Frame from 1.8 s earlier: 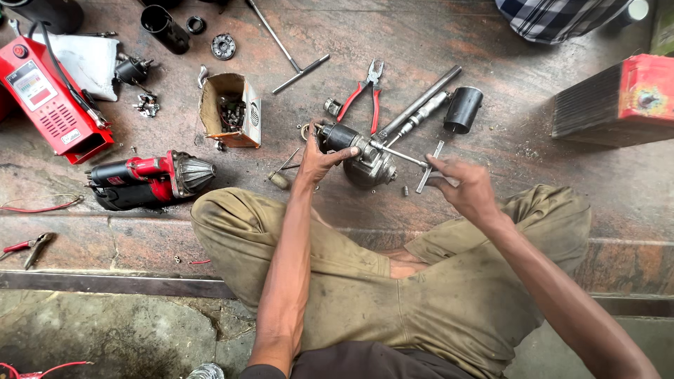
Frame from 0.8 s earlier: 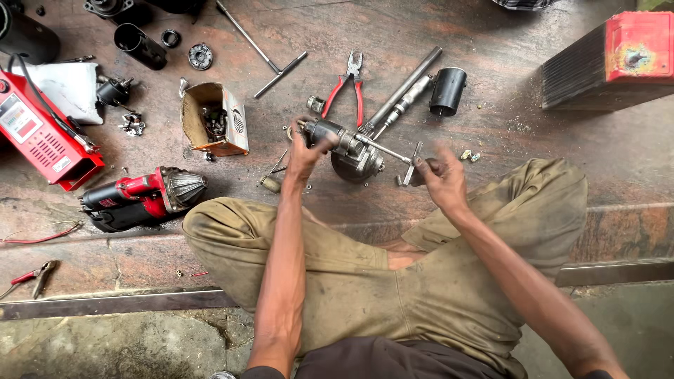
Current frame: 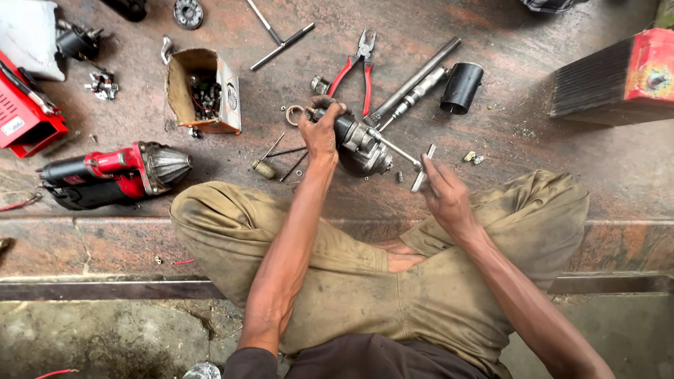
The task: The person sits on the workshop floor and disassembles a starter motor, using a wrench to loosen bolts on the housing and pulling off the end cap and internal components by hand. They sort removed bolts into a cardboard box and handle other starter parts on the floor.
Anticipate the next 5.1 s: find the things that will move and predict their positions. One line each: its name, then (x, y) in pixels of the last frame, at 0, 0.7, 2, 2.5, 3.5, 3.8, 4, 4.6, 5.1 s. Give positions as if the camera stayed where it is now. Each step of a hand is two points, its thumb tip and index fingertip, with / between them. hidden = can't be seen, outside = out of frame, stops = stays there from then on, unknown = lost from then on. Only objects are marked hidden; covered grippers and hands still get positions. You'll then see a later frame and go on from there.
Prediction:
right hand: (424, 190)/(426, 158) (429, 165)/(435, 141) (433, 170)/(427, 170) (433, 174)/(436, 155) (429, 171)/(444, 143) (425, 188)/(424, 157) (424, 180)/(420, 161) (406, 154)/(405, 168) (401, 168)/(395, 151)

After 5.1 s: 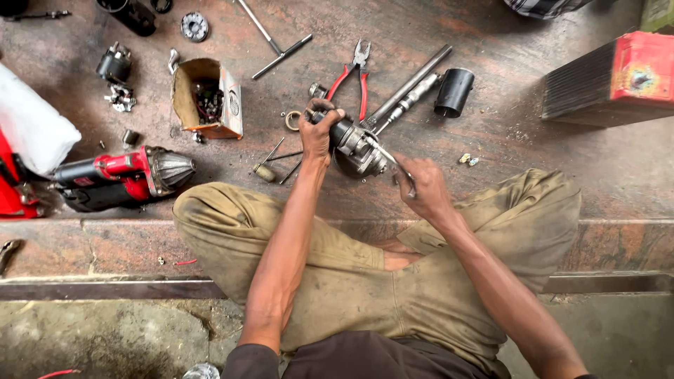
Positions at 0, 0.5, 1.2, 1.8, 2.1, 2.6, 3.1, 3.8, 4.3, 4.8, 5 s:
starter motor drive housing with solenoid: (353, 142) (361, 145) (354, 141) (358, 137) (359, 137) (362, 141) (359, 138) (365, 134) (361, 135) stops
T-handle socket wrench: (394, 161) (398, 160) (395, 159) (388, 169) (383, 170) (386, 169) (396, 178) (403, 169) (388, 166) stops
left hand: (341, 111)/(331, 107) (347, 115)/(338, 111) (341, 109)/(333, 105) (346, 103)/(337, 98) (348, 103)/(340, 96) (350, 105)/(342, 101) (348, 105)/(339, 101) (354, 99)/(345, 95) (350, 100)/(343, 96) stops
right hand: (398, 170)/(392, 154) (403, 165)/(393, 147) (390, 164)/(389, 149) (397, 181)/(391, 166) (391, 178)/(378, 158) (389, 168)/(384, 168) (425, 170)/(433, 162) (391, 177)/(427, 134) (390, 172)/(386, 156) (393, 176)/(385, 166) (389, 179)/(385, 161)

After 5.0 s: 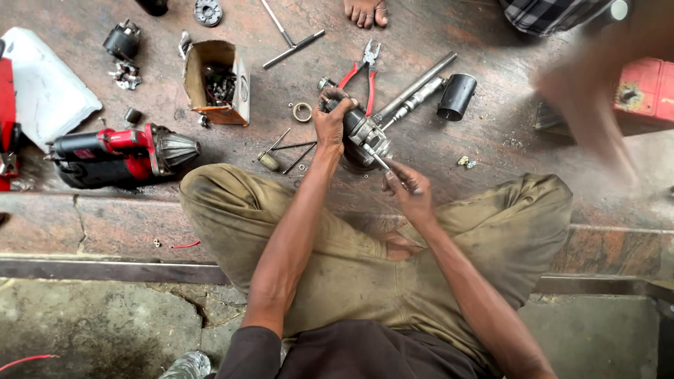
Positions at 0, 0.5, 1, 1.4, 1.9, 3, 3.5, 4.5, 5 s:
starter motor drive housing with solenoid: (361, 132) (364, 134) (362, 131) (362, 133) (362, 135) (366, 136) (368, 142) (359, 144) (357, 146)
T-handle socket wrench: (386, 167) (388, 168) (387, 167) (398, 164) (399, 151) (389, 157) (374, 166) (370, 193) (370, 193)
left hand: (353, 98)/(345, 92) (357, 97)/(349, 91) (354, 99)/(345, 93) (352, 96)/(344, 91) (351, 102)/(344, 97) (361, 104)/(351, 91) (373, 109)/(361, 92) (317, 113)/(324, 122) (336, 110)/(334, 119)
right hand: (389, 176)/(386, 159) (388, 176)/(383, 155) (384, 174)/(383, 159) (396, 173)/(399, 156) (401, 162)/(391, 143) (388, 179)/(394, 158) (382, 194)/(392, 154) (341, 165)/(369, 131) (342, 178)/(375, 130)

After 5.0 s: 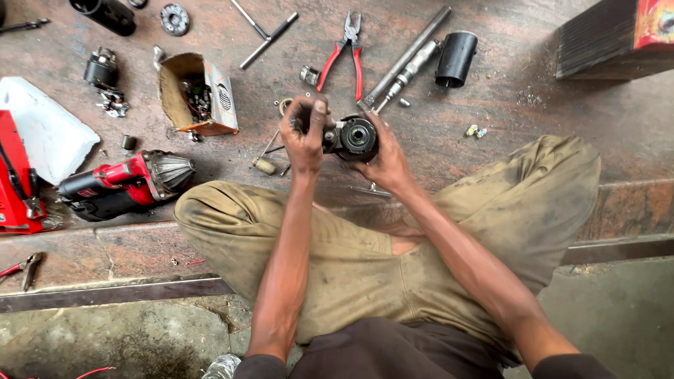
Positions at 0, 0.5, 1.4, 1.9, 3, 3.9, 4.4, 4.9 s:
starter motor drive housing with solenoid: (349, 139) (348, 137) (348, 137) (359, 135) (365, 132) (369, 130) (370, 131) (350, 141)
black cylindrical motor body with silver end cap: (455, 59) (455, 59) (437, 101) (404, 115) (402, 110) (401, 108) (394, 100) (384, 127)
left hand: (322, 103)/(324, 111) (287, 99)/(291, 103) (301, 92)/(317, 96) (334, 69)/(352, 69) (346, 67)/(365, 59) (328, 79)/(353, 74) (333, 79)/(340, 66) (362, 158)/(352, 108)
right hand: (345, 167)/(371, 112) (474, 48)/(504, 29) (418, 116)/(457, 62) (388, 133)/(408, 79) (394, 144)/(396, 80) (399, 41)/(398, 16) (368, 45)/(385, 54) unknown

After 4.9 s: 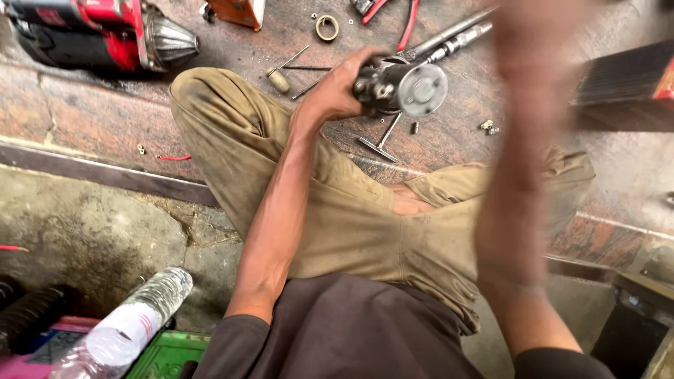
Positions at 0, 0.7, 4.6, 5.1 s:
starter motor drive housing with solenoid: (374, 89) (385, 83) (381, 82) (376, 74)
black cylindrical motor body with silver end cap: (413, 88) (425, 66) (419, 76) (402, 75)
left hand: (373, 114)/(384, 58) (383, 96)/(383, 62) (376, 98)/(371, 55) (373, 89)/(370, 42)

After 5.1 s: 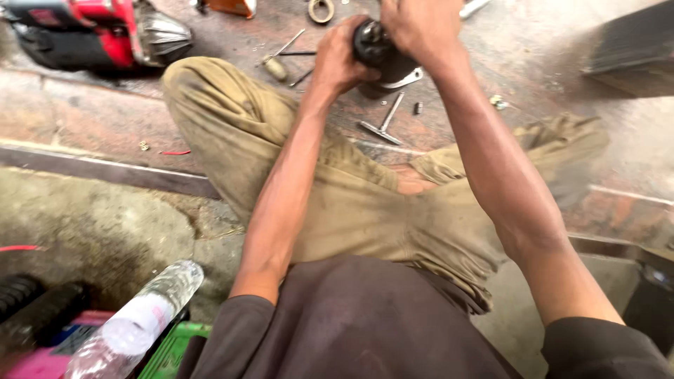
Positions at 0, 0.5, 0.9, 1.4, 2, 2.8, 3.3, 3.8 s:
starter motor drive housing with solenoid: (377, 55) (366, 62) (359, 61) (358, 73) (359, 70) (372, 76) (366, 64) (363, 79)
black cylindrical motor body with silver end cap: (403, 53) (393, 59) (398, 50) (393, 54) (387, 59) (401, 52) (412, 48) (412, 54)
left hand: (375, 71)/(368, 21) (369, 81)/(364, 31) (358, 59)/(356, 28) (357, 51)/(355, 34) (367, 57)/(360, 25) (377, 59)/(372, 23) (374, 57)/(373, 31) (373, 59)/(355, 35)

